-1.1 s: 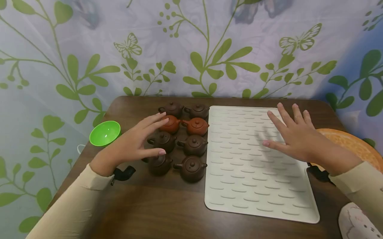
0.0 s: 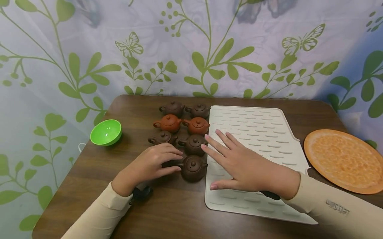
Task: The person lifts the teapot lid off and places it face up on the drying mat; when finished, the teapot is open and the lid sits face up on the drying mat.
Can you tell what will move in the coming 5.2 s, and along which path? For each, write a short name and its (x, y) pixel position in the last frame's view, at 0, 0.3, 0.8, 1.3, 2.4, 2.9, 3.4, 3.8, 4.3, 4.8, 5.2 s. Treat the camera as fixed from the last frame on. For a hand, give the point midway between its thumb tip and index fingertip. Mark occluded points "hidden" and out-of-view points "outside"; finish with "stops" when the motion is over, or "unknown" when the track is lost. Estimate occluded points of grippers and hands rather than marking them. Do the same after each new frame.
dark brown teapot lid: (193, 165) (193, 165) (193, 165) (192, 166) (192, 165) (192, 166) (193, 165) (197, 157) (211, 145) (221, 138) (229, 133)
right hand: (208, 166) (201, 174) (197, 171) (195, 165) (195, 166) (194, 166) (195, 163) (200, 157) (214, 145) (224, 137) (232, 129)

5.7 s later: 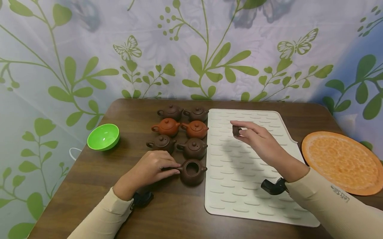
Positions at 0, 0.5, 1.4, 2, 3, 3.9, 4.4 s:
dark brown teapot lid: (236, 131) (250, 125) (267, 121) (269, 129) stops
right hand: (238, 126) (249, 125) (266, 121) (269, 129) (271, 131) (269, 121) (251, 121)

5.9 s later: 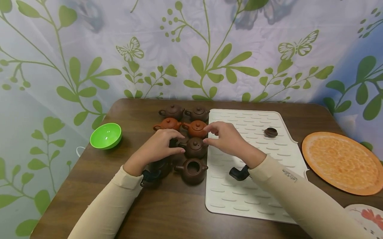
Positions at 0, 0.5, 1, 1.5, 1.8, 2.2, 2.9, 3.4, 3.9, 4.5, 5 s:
dark brown teapot lid: (195, 144) (195, 144) (195, 143) (195, 143) (195, 143) (195, 143) (195, 143) (195, 142) (197, 141) (205, 136) (215, 132)
right hand: (207, 136) (199, 142) (196, 144) (196, 144) (196, 144) (196, 144) (196, 144) (195, 142) (197, 142) (206, 134) (216, 131)

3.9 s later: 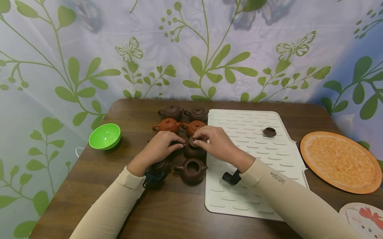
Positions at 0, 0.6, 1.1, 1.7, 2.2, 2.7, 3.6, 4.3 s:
dark brown teapot lid: (196, 141) (204, 136) (214, 131) (237, 128) (256, 130) (270, 134) (271, 141) (271, 143)
right hand: (196, 141) (205, 134) (215, 130) (236, 128) (256, 130) (270, 134) (270, 142) (274, 139)

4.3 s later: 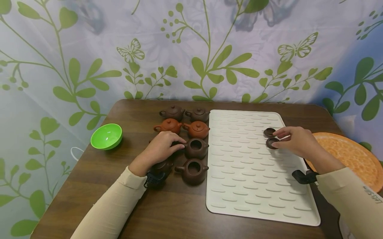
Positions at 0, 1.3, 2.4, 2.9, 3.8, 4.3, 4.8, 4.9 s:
left hand: (188, 145) (188, 145) (193, 124) (196, 123) (189, 126) stops
right hand: (276, 140) (247, 128) (214, 125) (205, 124) (201, 126) stops

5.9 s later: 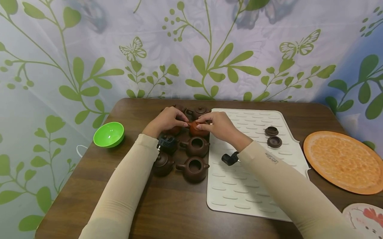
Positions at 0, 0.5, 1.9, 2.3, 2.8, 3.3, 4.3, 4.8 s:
red clay teapot lid: (200, 123) (209, 124) (254, 119) (260, 121) (268, 117) (270, 116) (266, 122) (266, 122)
right hand: (199, 124) (210, 125) (256, 119) (260, 122) (268, 117) (270, 115) (269, 120) (270, 119)

